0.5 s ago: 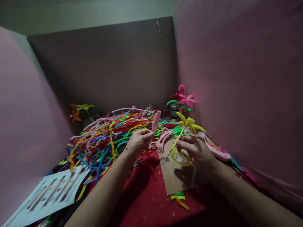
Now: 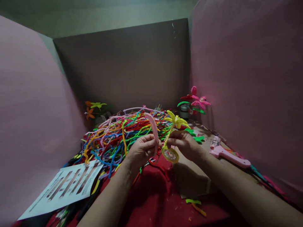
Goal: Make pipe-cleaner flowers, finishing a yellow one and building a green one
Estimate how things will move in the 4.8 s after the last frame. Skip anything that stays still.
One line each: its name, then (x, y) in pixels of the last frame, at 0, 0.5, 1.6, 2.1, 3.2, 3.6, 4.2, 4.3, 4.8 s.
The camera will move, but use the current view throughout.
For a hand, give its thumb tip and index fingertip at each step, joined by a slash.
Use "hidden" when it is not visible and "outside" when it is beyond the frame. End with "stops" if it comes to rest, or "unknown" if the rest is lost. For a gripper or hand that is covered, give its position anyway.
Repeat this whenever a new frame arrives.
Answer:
yellow pipe-cleaner flower: (175, 122) (175, 127) (175, 128) (175, 128) (176, 127) (178, 129) (179, 131) (176, 130) (163, 129)
pink pipe-cleaner leaf: (154, 127) (167, 129) (167, 130) (167, 131) (171, 135) (172, 135) (169, 138) (166, 124) (156, 120)
roll of yellow tape: (170, 154) (174, 157) (176, 159) (176, 160) (178, 159) (177, 159) (177, 161) (176, 159) hidden
left hand: (158, 139)/(158, 142) (166, 144)/(163, 147) (167, 144)/(166, 148) (168, 150)/(169, 153) (170, 146)/(171, 149) (166, 150)/(170, 148) (166, 150)/(170, 155) (166, 149)/(169, 153) (165, 152)/(163, 152)
right hand: (167, 141)/(167, 144) (167, 146)/(168, 148) (169, 145)/(170, 147) (168, 146)/(169, 148) (168, 144)/(170, 147) (167, 145)/(169, 147) (167, 147)/(165, 145) (170, 142)/(169, 146) (168, 148)/(168, 148)

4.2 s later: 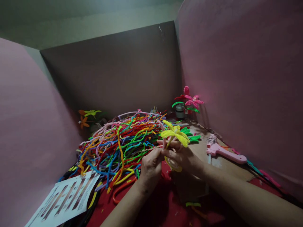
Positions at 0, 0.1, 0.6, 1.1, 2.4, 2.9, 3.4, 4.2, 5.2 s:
yellow pipe-cleaner flower: (174, 133) (171, 132) (158, 132) (164, 134) (173, 134) (176, 136) (174, 133) (177, 140) (168, 131)
pink pipe-cleaner leaf: (165, 142) (160, 128) (149, 124) (153, 136) (158, 136) (161, 138) (161, 136) (166, 143) (168, 144)
left hand: (163, 154)/(167, 158) (162, 153)/(166, 157) (162, 156)/(159, 156) (163, 158)/(161, 163) (162, 157)/(162, 163) (163, 162)/(161, 170) (161, 159)/(163, 157) (161, 160)/(162, 169) (161, 155)/(163, 161)
right hand: (163, 151)/(161, 149) (165, 146)/(164, 150) (163, 152)/(164, 153) (163, 156)/(166, 154) (164, 156)/(167, 154) (163, 160)/(165, 162) (163, 154)/(165, 156) (166, 156)/(163, 156) (159, 152)/(161, 156)

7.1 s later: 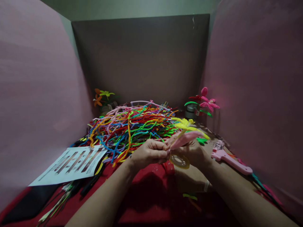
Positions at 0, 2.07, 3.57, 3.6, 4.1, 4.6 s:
yellow pipe-cleaner flower: (186, 125) (180, 124) (172, 116) (172, 117) (176, 119) (173, 117)
pink pipe-cleaner leaf: (184, 139) (169, 125) (176, 123) (176, 123) (177, 127) (175, 126)
roll of yellow tape: hidden (171, 155) (177, 153) (177, 154) (177, 154) hidden
left hand: (170, 153)/(164, 160) (163, 143)/(164, 148) (168, 145)/(166, 151) (168, 145)/(167, 151) (164, 141)/(166, 147) (163, 140)/(163, 146)

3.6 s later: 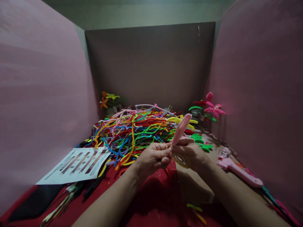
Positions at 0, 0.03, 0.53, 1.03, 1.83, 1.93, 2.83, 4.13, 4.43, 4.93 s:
yellow pipe-cleaner flower: (177, 122) (177, 122) (181, 124) (178, 123) (182, 123) (183, 125) (183, 124) (182, 126) (180, 124) (179, 121)
pink pipe-cleaner leaf: (181, 129) (180, 129) (182, 132) (179, 131) (172, 128) (173, 128) (185, 134) (176, 133) (176, 134) (181, 133)
left hand: (172, 151)/(171, 157) (172, 150)/(171, 157) (169, 146)/(170, 152) (168, 145)/(167, 151) (173, 149)/(171, 150) (171, 148)/(170, 150) (170, 147)/(172, 152) (173, 152)/(174, 157) (170, 151)/(171, 154) (172, 150)/(170, 154)

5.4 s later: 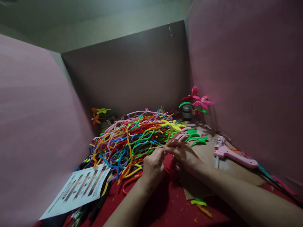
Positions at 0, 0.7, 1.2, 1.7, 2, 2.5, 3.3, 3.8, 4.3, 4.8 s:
yellow pipe-cleaner flower: (173, 126) (172, 121) (173, 123) (173, 124) (173, 124) (170, 122) (170, 120) (172, 124) (168, 123) (173, 122)
pink pipe-cleaner leaf: (178, 134) (164, 127) (166, 127) (166, 129) (165, 129) (165, 130) (170, 129) (171, 133) (174, 130) (177, 131)
left hand: (166, 154)/(169, 156) (165, 150)/(170, 148) (167, 151)/(167, 158) (165, 152)/(167, 156) (165, 151)/(167, 155) (165, 149)/(166, 154) (169, 151)/(169, 152) (166, 153)/(168, 154) (165, 150)/(164, 156) (168, 153)/(169, 155)
right hand: (166, 148)/(166, 148) (165, 154)/(163, 152) (167, 147)/(165, 147) (165, 148)/(164, 149) (164, 148)/(161, 150) (165, 148)/(163, 152) (168, 146)/(167, 147) (167, 149)/(165, 149) (165, 150)/(161, 152) (168, 149)/(165, 149)

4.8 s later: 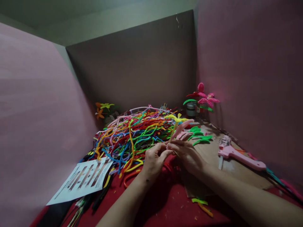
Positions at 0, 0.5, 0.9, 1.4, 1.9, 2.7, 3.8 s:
yellow pipe-cleaner flower: (177, 119) (175, 120) (181, 122) (183, 124) (176, 118) (164, 128) (166, 124)
pink pipe-cleaner leaf: (180, 129) (176, 127) (173, 123) (172, 125) (177, 128) (171, 136) (159, 131)
left hand: (171, 150)/(171, 152) (166, 147)/(168, 151) (167, 145)/(169, 151) (168, 147)/(168, 153) (167, 147)/(168, 152) (170, 150)/(165, 153) (168, 152)/(166, 153)
right hand: (170, 146)/(167, 146) (167, 148)/(163, 147) (168, 147)/(165, 145) (168, 145)/(165, 146) (168, 147)/(166, 151) (164, 156)/(162, 156) (164, 156)/(165, 164)

